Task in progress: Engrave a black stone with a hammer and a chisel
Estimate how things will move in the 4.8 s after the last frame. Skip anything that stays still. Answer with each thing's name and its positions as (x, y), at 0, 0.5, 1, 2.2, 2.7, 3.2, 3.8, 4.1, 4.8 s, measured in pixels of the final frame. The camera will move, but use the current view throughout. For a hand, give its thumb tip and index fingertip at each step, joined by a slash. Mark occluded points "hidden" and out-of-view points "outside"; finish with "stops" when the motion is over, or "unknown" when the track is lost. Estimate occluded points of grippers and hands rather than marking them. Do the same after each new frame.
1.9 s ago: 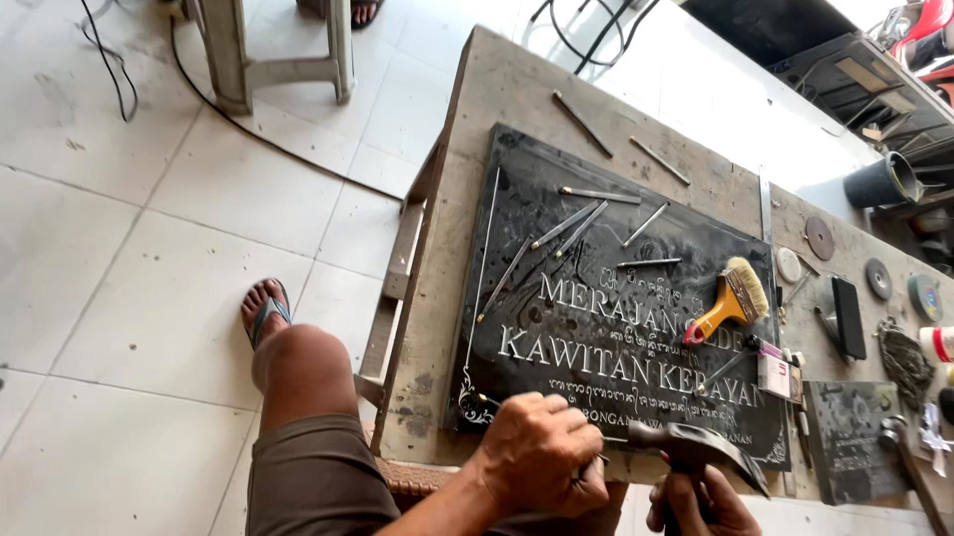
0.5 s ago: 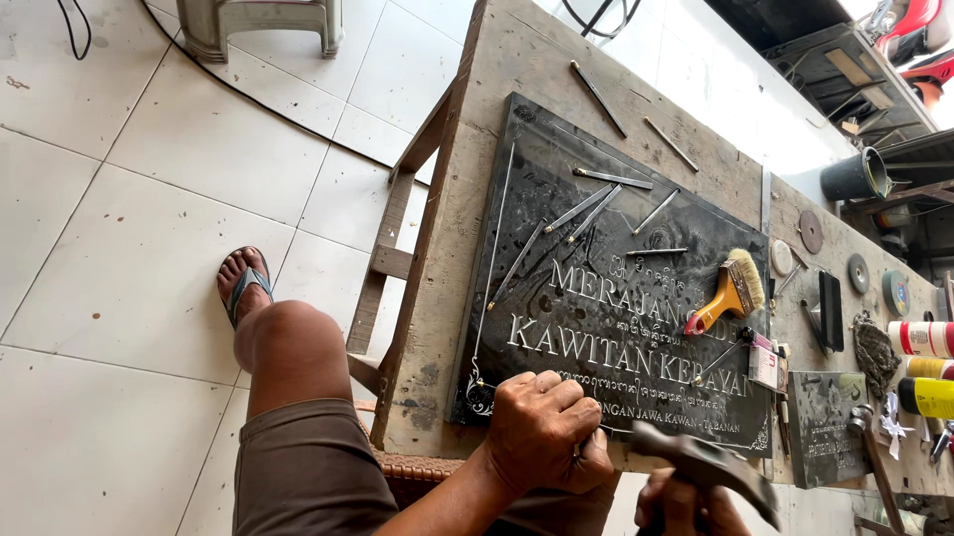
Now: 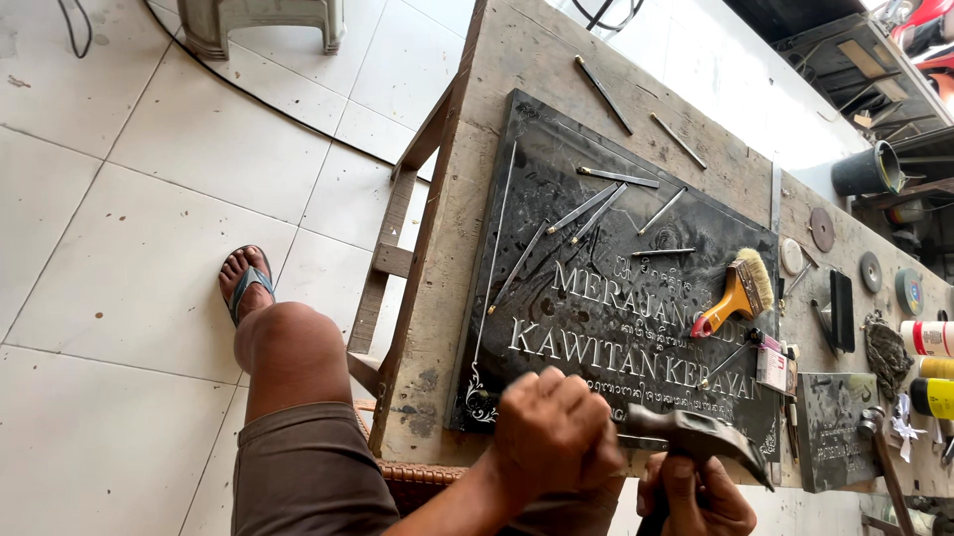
claw hammer with black handle: (683, 459) (691, 441) (712, 441) (694, 390) (692, 359) (665, 329) (654, 292) (649, 309) (635, 396)
thin steel chisel: (574, 429) (561, 397) (554, 395) (552, 375) (551, 362) (541, 353) (534, 350) (629, 448) (325, 273)
left hand: (608, 430)/(590, 436) (606, 421)/(584, 424) (602, 414)/(578, 421) (592, 372)/(569, 389) (585, 352)/(564, 372) (571, 337)/(556, 360) (555, 331)/(547, 353) (649, 440)/(623, 424) (367, 293)/(384, 278)
right hand: (683, 455)/(663, 462) (695, 442)/(663, 468) (705, 440)/(684, 433) (701, 387)/(689, 385) (687, 359)/(676, 378) (667, 332)/(654, 337) (640, 305)/(628, 295) (644, 306)/(632, 307) (625, 379)/(607, 365)

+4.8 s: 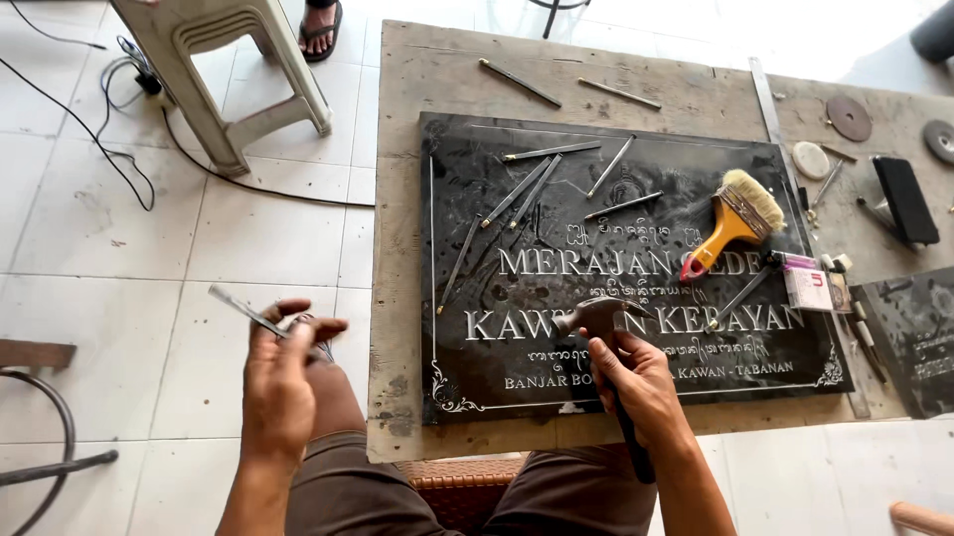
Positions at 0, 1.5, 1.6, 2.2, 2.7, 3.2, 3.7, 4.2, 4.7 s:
claw hammer with black handle: (611, 357) (531, 252) (525, 247) (516, 240) (524, 260) (475, 231) (465, 250) (499, 238) (487, 260)
thin steel chisel: (265, 323) (444, 331) (443, 330) (396, 316) (439, 333) (442, 333) (439, 336) (442, 327) (445, 339)
left hand: (306, 330)/(322, 314) (450, 362)/(442, 339) (450, 359)/(441, 333) (434, 338)/(417, 329) (440, 364)/(446, 355) (440, 362)/(446, 362) (437, 364)/(442, 366) (439, 359)/(443, 352) (442, 368)/(447, 364)
right hand: (593, 343)/(579, 335) (524, 269)/(518, 265) (518, 265)/(513, 259) (506, 265)/(504, 259) (513, 289)/(520, 279) (462, 272)/(469, 265) (458, 272)/(478, 277) (487, 265)/(492, 250) (485, 282)/(490, 270)

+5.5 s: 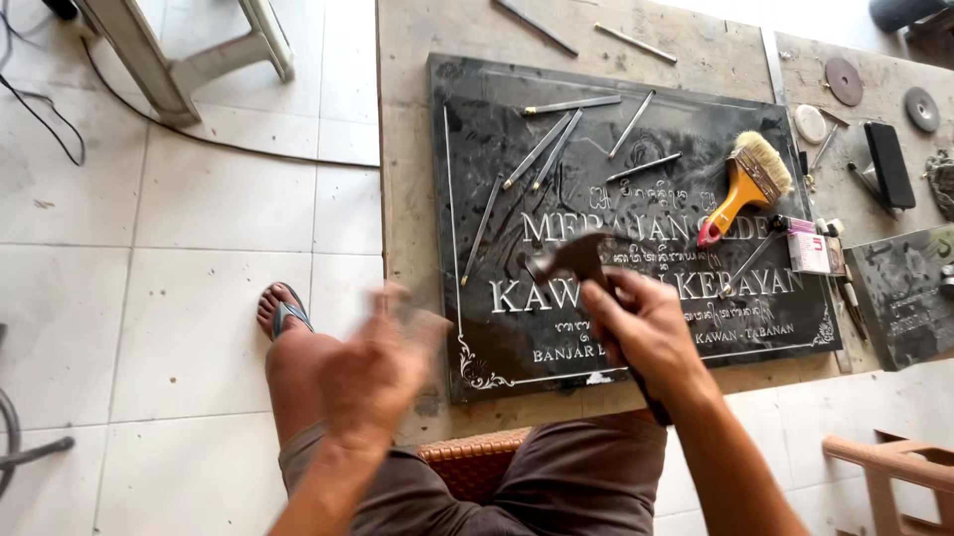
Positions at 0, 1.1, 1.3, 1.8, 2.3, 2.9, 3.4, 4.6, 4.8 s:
claw hammer with black handle: (604, 290) (612, 317) (613, 319) (570, 353) (481, 476) (437, 416) (447, 294) (603, 283) (619, 314)
thin steel chisel: (391, 320) (255, 325) (292, 339) (442, 407) hidden hidden (428, 338) (306, 292) (276, 281)
left hand: (423, 333)/(395, 297) (284, 324)/(286, 309) (331, 338)/(322, 326) (458, 377)/(440, 376) (431, 414)/(408, 396) (429, 394)/(430, 374) (456, 351)/(445, 333) (427, 304)/(410, 283) (288, 273)/(302, 254)
right hand: (590, 293)/(582, 290) (595, 317)/(580, 303) (595, 321)/(581, 306) (564, 387)/(558, 341) (482, 466)/(494, 465) (449, 430)/(436, 391) (434, 324)/(449, 284) (588, 277)/(588, 292) (601, 302)/(590, 306)

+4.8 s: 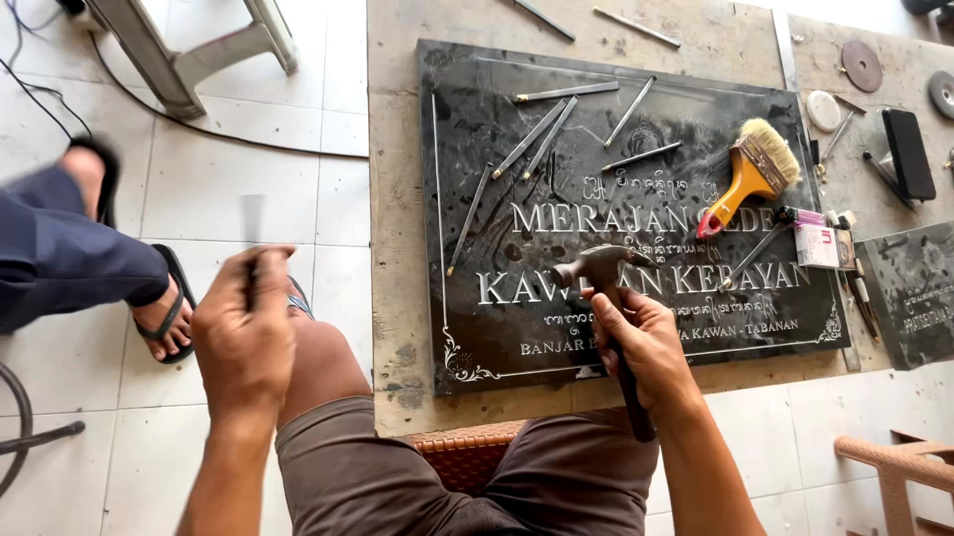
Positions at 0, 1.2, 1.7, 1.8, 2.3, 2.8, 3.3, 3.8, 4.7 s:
claw hammer with black handle: (613, 305) (507, 192) (576, 200) (623, 219) (618, 298) (615, 305) (621, 300) (619, 295) (650, 274)
thin steel chisel: (252, 268) (458, 286) (479, 265) (420, 242) (229, 278) (236, 250) (496, 242) (517, 262) (517, 262)
thin steel chisel: (468, 220) (468, 220) (468, 220) (468, 220) (468, 220) (468, 220) (468, 220) (448, 221) (499, 305)
left hand: (269, 260)/(284, 242) (468, 310)/(446, 283) (477, 303)/(457, 286) (435, 290)/(434, 276) (257, 298)/(276, 288) (274, 268)/(303, 267) (489, 248)/(463, 255) (449, 244)/(443, 242) (485, 347)/(480, 334)
right hand: (593, 292)/(583, 297) (494, 224)/(501, 221) (572, 230)/(570, 231) (603, 247)/(596, 244) (604, 296)/(592, 289) (598, 300)/(587, 295) (601, 295)/(591, 286) (599, 296)/(589, 285) (628, 291)/(626, 275)

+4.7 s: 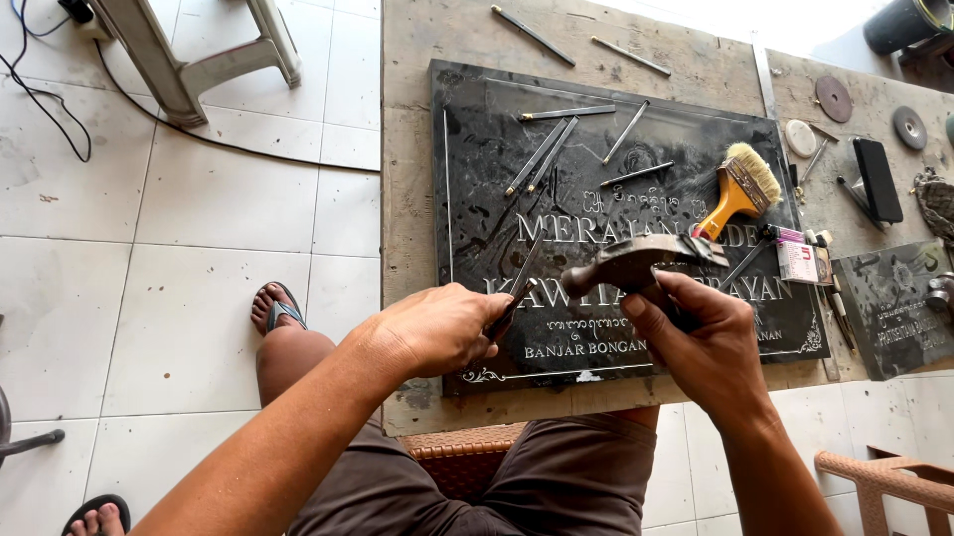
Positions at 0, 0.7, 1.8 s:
claw hammer with black handle: (650, 286) (585, 253) (468, 273)
thin steel chisel: (507, 313) (485, 319) (437, 339)
left hand: (492, 354)/(488, 341) (486, 351)/(478, 343) (467, 360)/(450, 354)
right hand: (630, 301)/(627, 286) (573, 270)/(572, 252) (440, 295)/(455, 258)

